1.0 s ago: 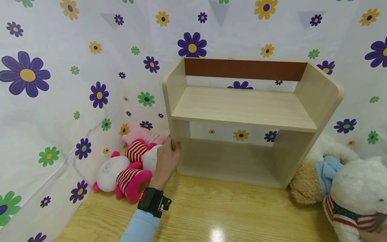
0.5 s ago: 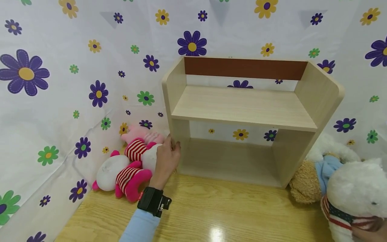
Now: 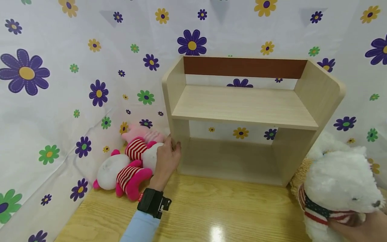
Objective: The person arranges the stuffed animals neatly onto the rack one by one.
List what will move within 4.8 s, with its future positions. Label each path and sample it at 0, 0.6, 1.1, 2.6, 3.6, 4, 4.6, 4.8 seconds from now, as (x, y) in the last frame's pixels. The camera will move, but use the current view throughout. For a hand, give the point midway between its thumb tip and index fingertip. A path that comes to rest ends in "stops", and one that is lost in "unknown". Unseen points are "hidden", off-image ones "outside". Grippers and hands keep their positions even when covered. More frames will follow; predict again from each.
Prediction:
white teddy bear in striped sweater: (336, 200) (271, 175) (254, 161) (212, 142) (203, 144) stops
right hand: (316, 199) (262, 174) (240, 156) (210, 137) (199, 142) (192, 162) (187, 168) (187, 165)

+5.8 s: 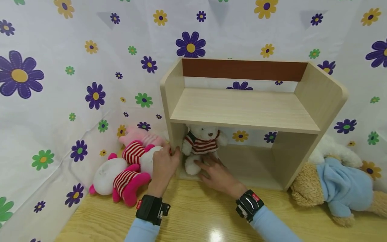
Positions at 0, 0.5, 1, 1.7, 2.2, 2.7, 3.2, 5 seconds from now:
brown teddy bear in blue hoodie: (341, 188) (341, 188) (341, 188) (341, 188) (341, 188) (340, 186) (340, 186) (339, 178)
right hand: (191, 165) (203, 171) (227, 182) (258, 196) (294, 188) (310, 187) (315, 192) (353, 169)

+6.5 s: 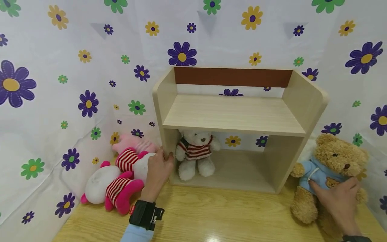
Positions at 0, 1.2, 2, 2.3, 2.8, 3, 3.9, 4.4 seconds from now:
brown teddy bear in blue hoodie: (327, 178) (332, 178) (331, 182) (322, 184) (312, 188) (304, 190) (249, 172) (242, 159)
right hand: (318, 175) (325, 177) (324, 175) (314, 177) (307, 184) (299, 184) (248, 166) (238, 150)

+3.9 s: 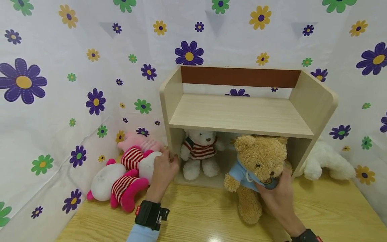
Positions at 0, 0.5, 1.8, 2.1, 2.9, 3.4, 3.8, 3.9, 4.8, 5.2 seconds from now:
brown teddy bear in blue hoodie: (255, 173) (247, 160) (234, 154) stops
right hand: (254, 166) (243, 150) (226, 149) (225, 151) (222, 162) (244, 181) (286, 188) (291, 186) (297, 170) (307, 175)

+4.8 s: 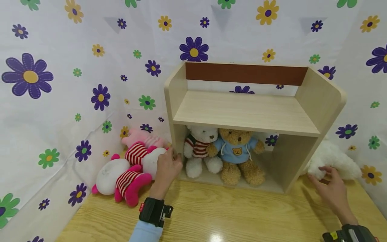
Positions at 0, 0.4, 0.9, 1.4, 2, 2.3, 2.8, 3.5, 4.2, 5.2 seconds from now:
plain white teddy bear: (330, 159) (332, 164) (338, 175) (342, 185) (342, 184) (342, 185) (342, 183) (341, 183) (344, 197) (317, 202)
right hand: (301, 168) (311, 174) (328, 167) (322, 168) (319, 177) (315, 178) (313, 176) (313, 177) (317, 191) (301, 201)

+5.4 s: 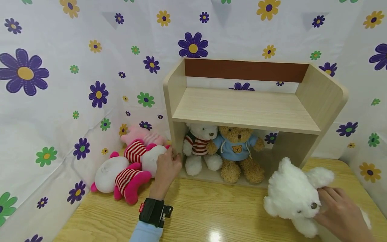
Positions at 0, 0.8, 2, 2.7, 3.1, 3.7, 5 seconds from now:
plain white teddy bear: (312, 200) (287, 178) (267, 158) (266, 157) (268, 153) stops
right hand: (298, 200) (275, 174) (259, 150) (258, 151) (260, 147) (251, 158) (245, 161)

